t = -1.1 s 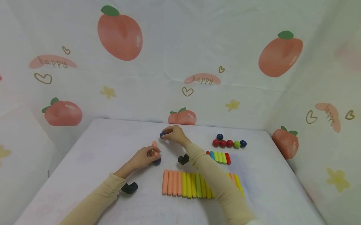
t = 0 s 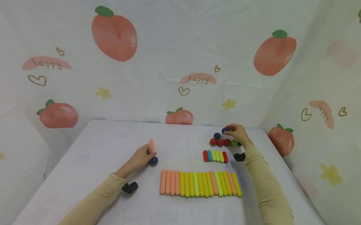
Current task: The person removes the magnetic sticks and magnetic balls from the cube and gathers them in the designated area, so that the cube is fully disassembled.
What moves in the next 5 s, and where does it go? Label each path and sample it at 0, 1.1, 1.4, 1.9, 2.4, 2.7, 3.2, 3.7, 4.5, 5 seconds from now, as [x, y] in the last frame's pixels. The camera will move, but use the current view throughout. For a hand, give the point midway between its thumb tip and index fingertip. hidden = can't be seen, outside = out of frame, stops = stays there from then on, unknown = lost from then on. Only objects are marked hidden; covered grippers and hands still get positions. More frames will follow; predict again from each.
dark blue magnetic ball: [153, 161] [153, 161] [154, 160] [154, 161] [154, 161] [154, 161] [154, 161] [154, 159] [162, 155] [171, 152]
long peach magnetic stick: [152, 148] [154, 147] [154, 147] [155, 147] [156, 146] [156, 146] [155, 146] [154, 145] [155, 138] [160, 151]
left hand: [151, 154] [152, 152] [152, 152] [153, 152] [154, 151] [154, 152] [153, 153] [152, 152] [155, 147] [159, 159]
right hand: [223, 130] [224, 135] [224, 134] [206, 126] [159, 139] [153, 141] [152, 141] [154, 154] [159, 157] [167, 153]

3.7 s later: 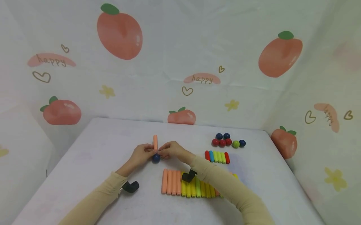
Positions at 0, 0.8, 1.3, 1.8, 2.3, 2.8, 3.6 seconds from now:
dark blue magnetic ball: [156, 158] [164, 154] [173, 151] [195, 142] [212, 133] [217, 130] [215, 134]
long peach magnetic stick: [156, 144] [157, 137] [162, 150] [161, 162] [160, 172] [160, 177] [160, 179]
left hand: [154, 151] [157, 146] [161, 158] [160, 162] [160, 171] [160, 175] [159, 177]
right hand: [156, 153] [161, 156] [170, 152] [192, 143] [209, 133] [215, 130] [213, 133]

